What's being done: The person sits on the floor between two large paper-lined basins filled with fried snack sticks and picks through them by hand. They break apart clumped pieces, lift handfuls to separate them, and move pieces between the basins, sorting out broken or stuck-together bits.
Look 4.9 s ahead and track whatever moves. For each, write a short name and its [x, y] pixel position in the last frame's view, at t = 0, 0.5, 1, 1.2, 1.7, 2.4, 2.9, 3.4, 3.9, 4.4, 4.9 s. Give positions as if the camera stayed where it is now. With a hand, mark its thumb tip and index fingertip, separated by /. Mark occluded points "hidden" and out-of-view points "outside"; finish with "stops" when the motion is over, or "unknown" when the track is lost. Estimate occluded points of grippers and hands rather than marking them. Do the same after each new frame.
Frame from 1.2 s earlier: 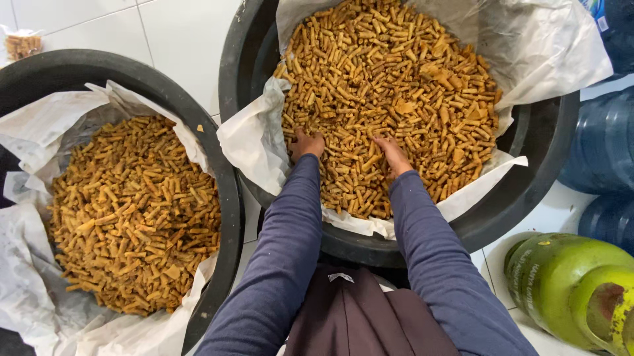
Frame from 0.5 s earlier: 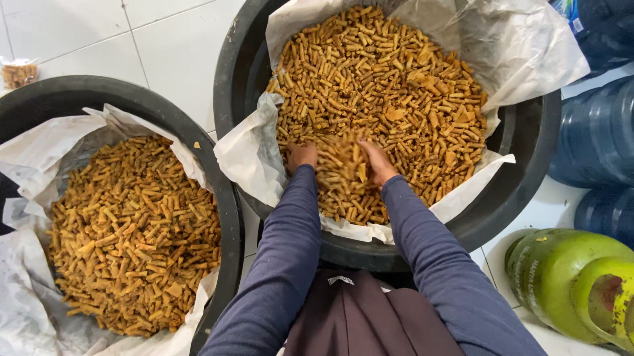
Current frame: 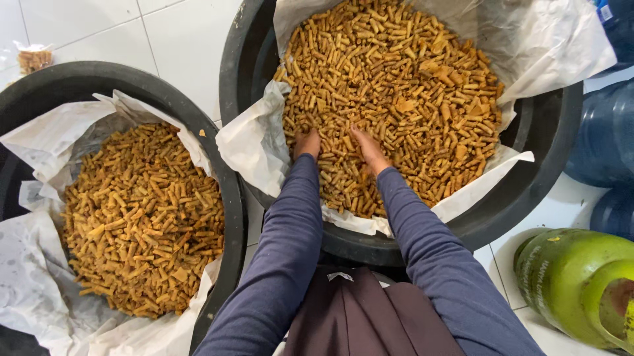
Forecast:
handful of fried snack sticks: hidden [335, 147] [342, 107] [347, 113] [350, 122] [160, 93] hidden hidden hidden hidden hidden
left hand: [313, 127]/[295, 130] [315, 121]/[304, 126] [320, 93]/[325, 93] [325, 95]/[330, 98] [328, 99]/[332, 100] [96, 72]/[100, 67] [17, 196]/[39, 192] [203, 71]/[217, 67] [329, 129]/[304, 132] [324, 134]/[307, 139] [321, 131]/[302, 139]
right hand: [353, 126]/[355, 125] [347, 125]/[347, 122] [360, 102]/[354, 96] [365, 102]/[357, 98] [367, 105]/[358, 104] [143, 29]/[145, 44] [53, 192]/[63, 171] [363, 90]/[356, 90] [374, 143]/[395, 141] [366, 141]/[399, 141] [367, 140]/[395, 143]

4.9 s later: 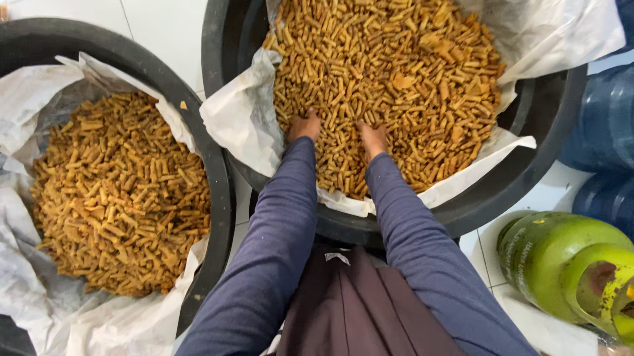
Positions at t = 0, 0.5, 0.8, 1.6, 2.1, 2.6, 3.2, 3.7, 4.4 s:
handful of fried snack sticks: hidden hidden hidden [335, 131] [335, 101] [344, 88] [316, 46] [53, 164] hidden
left hand: [310, 107]/[291, 115] [311, 109]/[294, 119] [314, 108]/[311, 118] [313, 99]/[307, 111] [314, 76]/[325, 78] [323, 65]/[328, 69] [270, 12]/[284, 4] outside/[18, 140] [157, 70]/[144, 51]
right hand: [359, 118]/[388, 121] [344, 116]/[367, 117] [352, 116]/[356, 119] [348, 108]/[352, 107] [354, 84]/[349, 80] [365, 71]/[356, 67] [342, 9]/[331, 6] outside/[2, 123] [349, 55]/[337, 56]

